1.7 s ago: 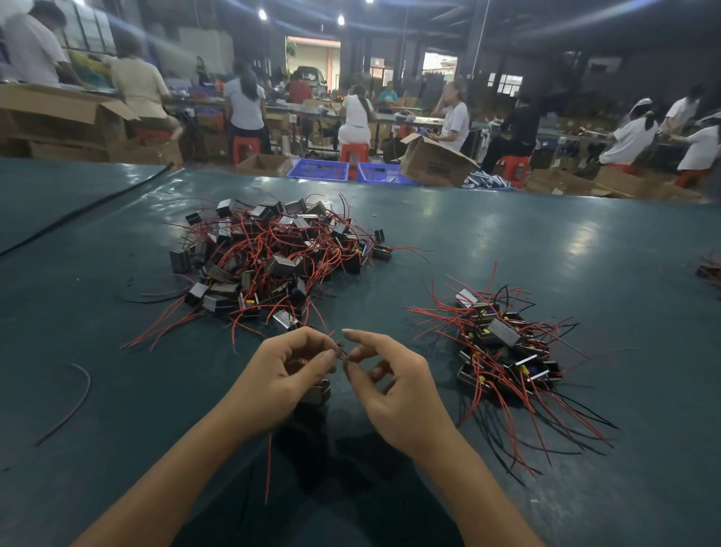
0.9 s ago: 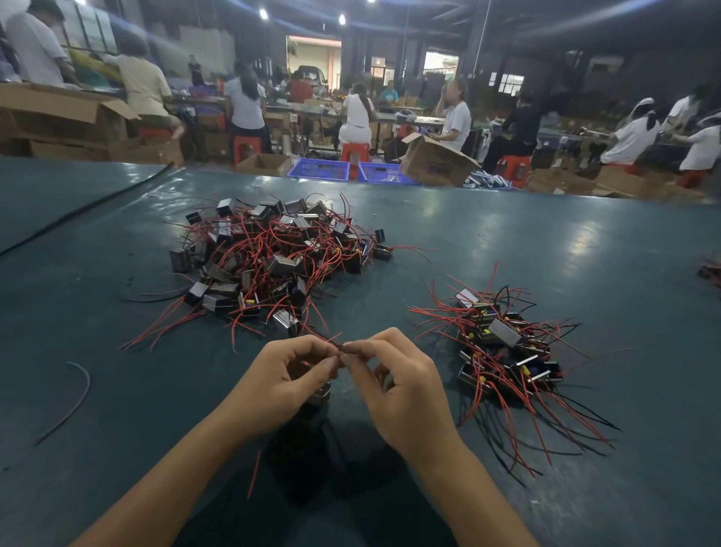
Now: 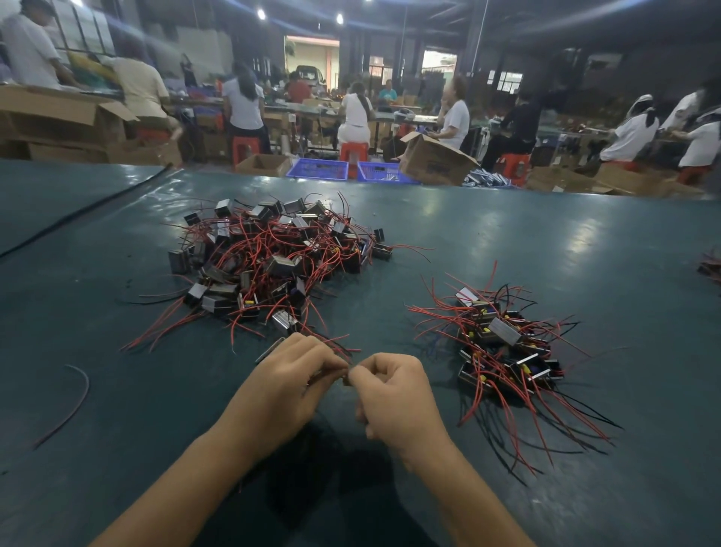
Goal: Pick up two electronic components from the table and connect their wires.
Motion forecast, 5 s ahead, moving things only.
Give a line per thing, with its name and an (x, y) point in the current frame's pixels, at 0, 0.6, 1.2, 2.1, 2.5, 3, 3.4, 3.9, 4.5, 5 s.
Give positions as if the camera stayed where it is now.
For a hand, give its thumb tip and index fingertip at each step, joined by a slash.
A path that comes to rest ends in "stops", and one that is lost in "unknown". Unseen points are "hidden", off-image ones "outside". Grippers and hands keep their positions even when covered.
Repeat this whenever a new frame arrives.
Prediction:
left hand: (345, 368)/(342, 370) (332, 356)/(338, 357) (334, 357)/(337, 352) (342, 374)/(335, 372) (326, 356)/(333, 351) (332, 363)/(336, 359) (340, 377)/(344, 371) (338, 367)/(341, 362) (342, 381)/(348, 376) (337, 372)/(341, 372)
right hand: (353, 373)/(353, 390) (354, 363)/(345, 356) (342, 358)/(336, 344) (343, 375)/(347, 383) (338, 358)/(330, 351) (333, 365)/(334, 362) (340, 361)/(341, 374) (343, 361)/(336, 356) (349, 374)/(350, 389) (337, 372)/(346, 368)

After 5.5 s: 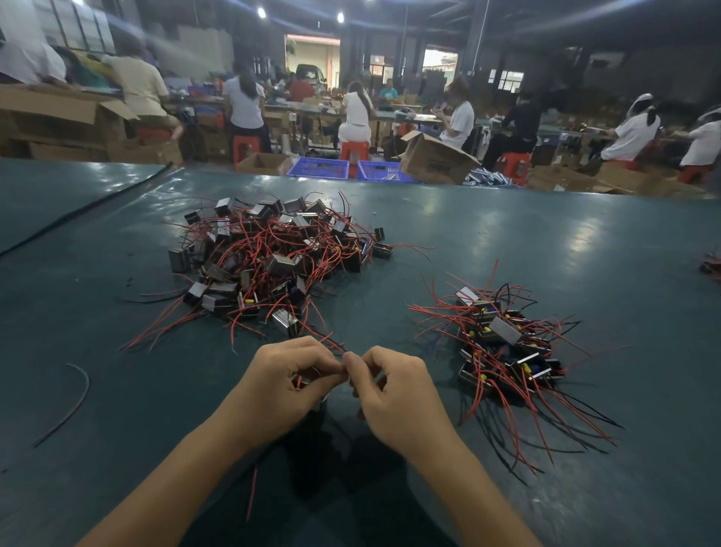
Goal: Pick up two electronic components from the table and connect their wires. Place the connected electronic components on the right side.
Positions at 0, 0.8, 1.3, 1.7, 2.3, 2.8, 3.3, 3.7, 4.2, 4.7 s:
pair of wired black electronic components: (315, 400) (315, 396) (310, 400) (308, 398) (308, 404) (316, 400) (374, 369) (439, 331) (428, 353) (428, 353)
black electronic component with wires: (285, 320) (285, 320) (285, 320) (285, 320) (285, 320) (285, 320) (285, 320) (285, 320) (286, 321) (360, 379)
left hand: (347, 376)/(346, 371) (336, 366)/(339, 360) (338, 366)/(344, 359) (338, 363)/(344, 357) (337, 365)/(346, 360) (343, 371)/(344, 365) (296, 330)/(305, 322) (294, 358)/(282, 309) (280, 340)/(283, 333) (360, 384)/(349, 396)
right hand: (343, 354)/(355, 385) (347, 361)/(345, 355) (344, 364)/(343, 364) (342, 359)/(344, 367) (345, 359)/(342, 364) (349, 366)/(348, 389) (412, 321)/(399, 331) (516, 308)/(510, 297) (324, 372)/(336, 328) (333, 380)/(338, 331)

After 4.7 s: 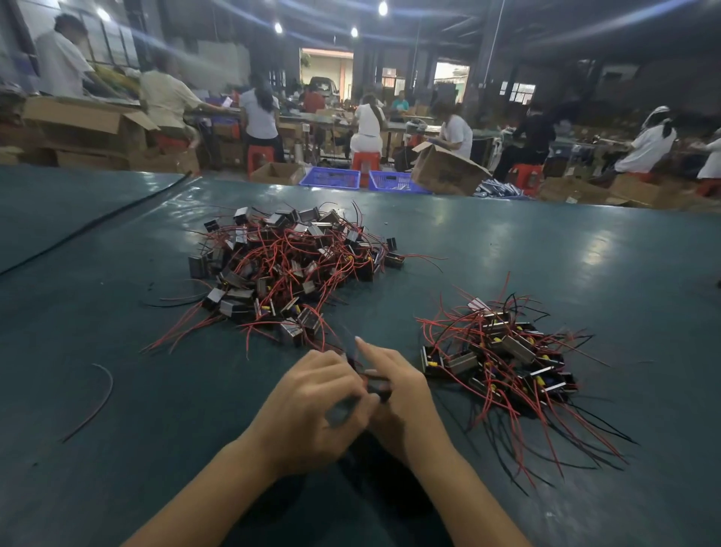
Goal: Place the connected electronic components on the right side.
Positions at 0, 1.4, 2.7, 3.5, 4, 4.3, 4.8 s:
black electronic component with wires: (376, 386) (360, 367) hidden hidden hidden (336, 399) (325, 420)
black electronic component with wires: hidden (308, 321) (291, 333) (355, 367) (346, 367) (342, 377) (348, 409)
left hand: (374, 392)/(363, 403) (270, 316)/(296, 325) (285, 341)/(275, 350) (335, 362)/(332, 363) (342, 356)/(347, 356) (341, 353)/(349, 361) (347, 357)/(357, 356)
right hand: (346, 387)/(352, 339) (402, 334)/(386, 344) (317, 357)/(316, 364) (393, 349)/(394, 381) (361, 381)/(361, 374) (374, 356)/(366, 359) (374, 355)/(371, 352)

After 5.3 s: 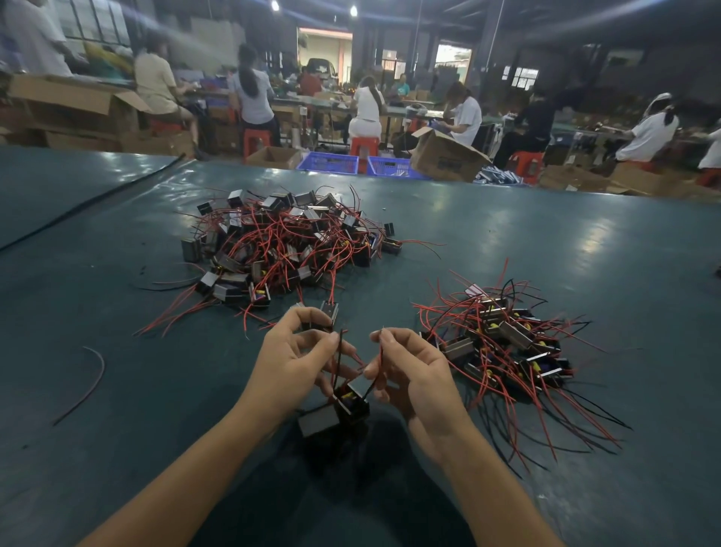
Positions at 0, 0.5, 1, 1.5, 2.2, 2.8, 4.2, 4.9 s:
black electronic component with wires: (319, 421) (326, 413) (322, 412) (326, 410) (332, 406) (310, 416) hidden (291, 402)
left hand: (333, 335)/(328, 326) (344, 346)/(358, 340) (355, 355)/(373, 346) (370, 361)/(374, 350) (363, 355)/(375, 348) (360, 355)/(367, 360) (360, 375)/(359, 371) (345, 350)/(351, 358)
right hand: (378, 335)/(368, 342) (367, 341)/(366, 344) (364, 342)/(365, 333) (365, 344)/(368, 330) (368, 339)/(369, 340) (367, 344)/(370, 339) (367, 347)/(373, 382) (357, 353)/(355, 339)

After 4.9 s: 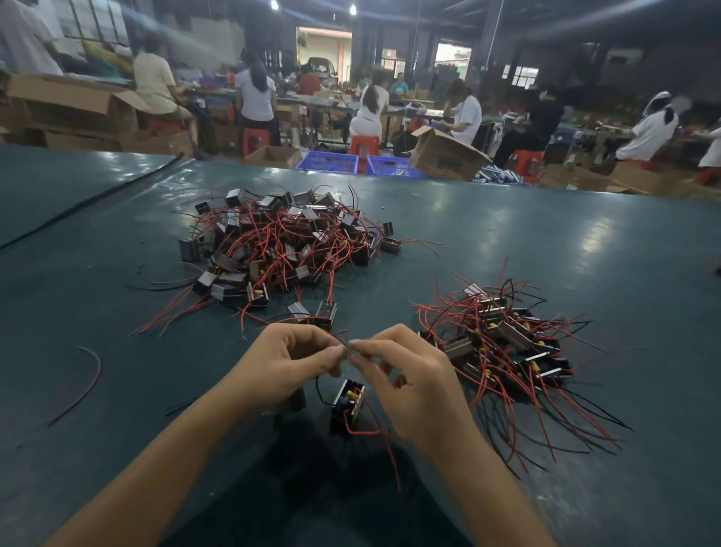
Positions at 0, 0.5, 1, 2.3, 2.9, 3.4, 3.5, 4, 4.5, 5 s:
black electronic component with wires: (288, 403) (291, 403) (294, 403) (298, 407) hidden hidden hidden hidden (294, 387) (296, 391)
black electronic component with wires: (348, 401) (347, 401) (345, 400) (342, 402) (340, 404) (333, 414) (337, 392) (326, 405) (331, 387) (341, 393)
left hand: (343, 351)/(349, 358) (350, 363)/(354, 365) (347, 357)/(352, 359) (348, 364)/(352, 368) (351, 374)/(350, 368) (337, 347)/(339, 339) (339, 340)/(340, 337) (333, 330)/(332, 312) (336, 336)/(339, 337) (336, 334)/(334, 335)
right hand: (355, 353)/(353, 340) (355, 358)/(358, 375) (356, 359)/(356, 355) (354, 359)/(358, 364) (358, 355)/(357, 377) (295, 441)/(321, 406) (287, 425)/(312, 422) (313, 378)/(332, 396) (331, 367)/(326, 358) (346, 353)/(346, 344)

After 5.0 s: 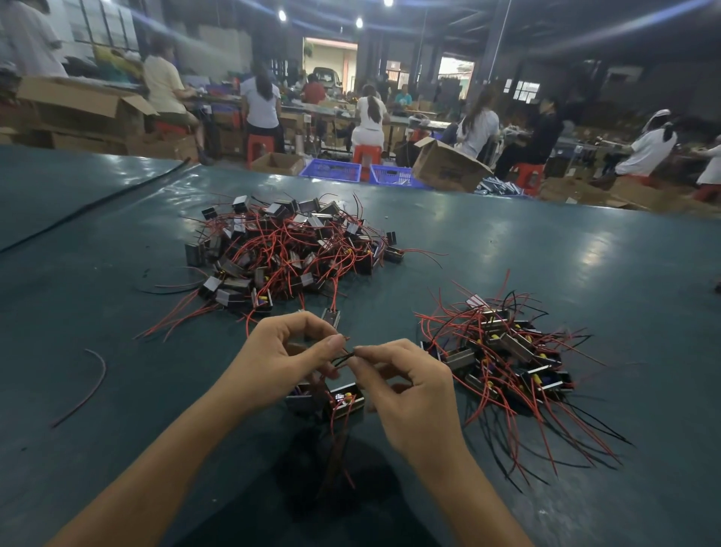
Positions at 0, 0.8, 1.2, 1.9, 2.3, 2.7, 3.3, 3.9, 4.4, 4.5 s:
left hand: (342, 343)/(339, 344) (349, 352)/(353, 348) (344, 359)/(349, 357) (357, 373)/(357, 371) (347, 357)/(350, 357) (353, 366)/(351, 360) (345, 358)/(345, 356) (357, 377)/(361, 370) (351, 369)/(354, 364) (354, 372)/(357, 365)
right hand: (351, 362)/(351, 353) (351, 363)/(349, 355) (350, 364)/(353, 360) (360, 369)/(365, 362) (352, 366)/(349, 358) (358, 357)/(362, 366) (352, 369)/(356, 364) (359, 374)/(369, 384) (360, 360)/(360, 374) (358, 359)/(357, 380)

